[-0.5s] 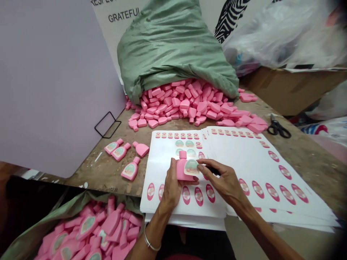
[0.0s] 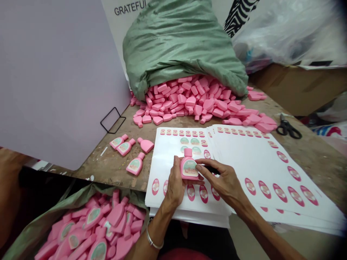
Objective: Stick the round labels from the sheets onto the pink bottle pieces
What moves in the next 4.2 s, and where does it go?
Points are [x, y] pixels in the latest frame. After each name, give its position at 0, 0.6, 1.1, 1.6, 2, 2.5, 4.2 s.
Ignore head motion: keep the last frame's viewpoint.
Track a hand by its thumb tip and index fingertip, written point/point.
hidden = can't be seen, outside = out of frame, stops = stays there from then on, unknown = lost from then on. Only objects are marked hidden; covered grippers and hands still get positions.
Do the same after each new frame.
black tweezers: [210, 169] [212, 160] [214, 126] [214, 120] [220, 179] [196, 155] [193, 166]
pink bottle piece: [189, 166] [187, 166] [136, 165] [127, 153] stops
pink bottle piece: hidden hidden [206, 115] [207, 116] [201, 188] [177, 164] [176, 166]
round green label: [190, 167] [188, 167] [139, 165] [126, 151] stops
round green label: hidden hidden [185, 161] [185, 161] [185, 161] hidden [177, 167]
left hand: [183, 164]/[185, 161] [197, 172]/[194, 164] [140, 160]/[137, 158] [129, 146]/[120, 142] [208, 192]/[211, 183] [181, 161]/[181, 160] [165, 156]/[178, 155]
right hand: [198, 166]/[195, 163] [195, 167]/[200, 151] [205, 126]/[210, 128] [211, 121]/[214, 123] [216, 182]/[211, 184] [194, 154]/[195, 156] [183, 165]/[181, 162]

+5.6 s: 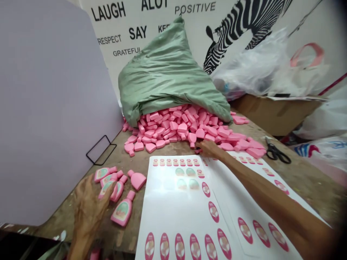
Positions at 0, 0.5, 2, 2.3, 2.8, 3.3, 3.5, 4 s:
black tweezers: [197, 149] [198, 200] [209, 190] [223, 191] [211, 208] [210, 195] [203, 173] [201, 145]
pink bottle piece: hidden [190, 228] [192, 203] [191, 206] [187, 212] [186, 219] [168, 226] [112, 189]
round green label: [194, 184] hidden [196, 189] [201, 184] [188, 204] [187, 214] [170, 224] hidden
right hand: [201, 150]/[198, 147] [188, 200]/[193, 200] [201, 188]/[206, 189] [210, 186]/[211, 185] [196, 205]/[194, 200] [192, 207]/[194, 183] [192, 173]/[194, 168] [200, 146]/[203, 146]

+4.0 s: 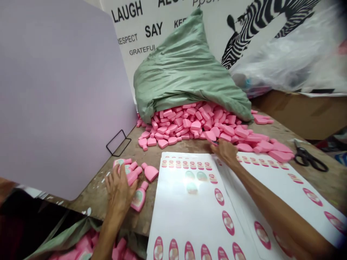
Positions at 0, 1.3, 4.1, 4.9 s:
black tweezers: [215, 143] [204, 187] [235, 141] [217, 177]
pink bottle piece: [211, 136] [183, 194] hidden [134, 187]
pink bottle piece: hidden hidden [228, 139] [186, 196]
left hand: [136, 175]/[128, 163] [188, 188]/[185, 188] unknown
right hand: [213, 144]/[216, 144] [199, 187]/[202, 190] [229, 141]/[230, 145] [213, 175]/[214, 177]

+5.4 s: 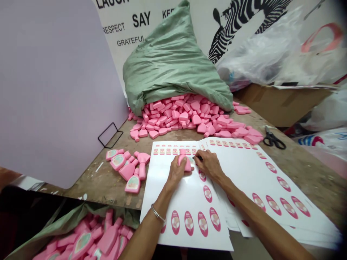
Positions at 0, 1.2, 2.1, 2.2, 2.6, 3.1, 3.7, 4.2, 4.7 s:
black tweezers: [198, 157] [199, 158] [204, 163] [203, 164] [201, 165] [200, 165] [198, 162] [198, 149] [211, 133]
pink bottle piece: [184, 162] [184, 162] [184, 163] [184, 163] [182, 163] [182, 165] [177, 166] [148, 172] hidden
round green label: [191, 160] [192, 160] [186, 164] [185, 164] [183, 165] [182, 166] [177, 168] [149, 173] hidden
left hand: [188, 156]/[187, 158] [186, 156]/[186, 157] [175, 152]/[189, 157] [174, 153]/[189, 158] [173, 154]/[188, 159] [173, 155]/[188, 158] [185, 170]/[184, 162] [152, 167]/[153, 165] unknown
right hand: [196, 157]/[196, 159] [192, 157]/[197, 158] [192, 161]/[190, 160] [191, 162]/[189, 160] [189, 162]/[188, 160] [189, 163]/[188, 161] [186, 164]/[190, 153] [189, 148]/[192, 144] [210, 132]/[215, 134]

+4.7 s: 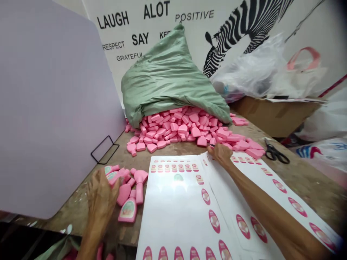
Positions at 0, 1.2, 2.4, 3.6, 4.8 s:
black tweezers: [211, 147] [183, 174] [194, 187] [191, 188] [132, 180]
pink bottle piece: hidden [172, 186] [173, 189] [170, 189] [107, 175]
round green label: [178, 178] [178, 178] [175, 188] [170, 191] hidden
bunch of labelled pink bottles: [126, 191] [126, 191] [126, 191] [126, 191] [104, 204]
right hand: [210, 146]/[216, 148] [185, 173]/[185, 175] [183, 185]/[182, 178] [181, 186]/[182, 179] [132, 203]/[134, 179]

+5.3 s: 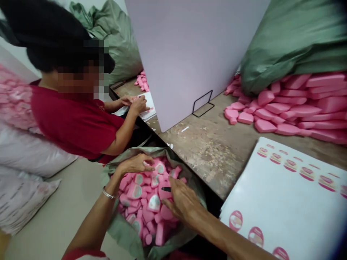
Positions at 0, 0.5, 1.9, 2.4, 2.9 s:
black tweezers: [168, 189] [267, 236] outside outside hidden
heap of blank pink bottles: [290, 107] [290, 107] [290, 107] outside hidden
right hand: [168, 198]/[170, 178] [244, 227]/[235, 215] outside outside unknown

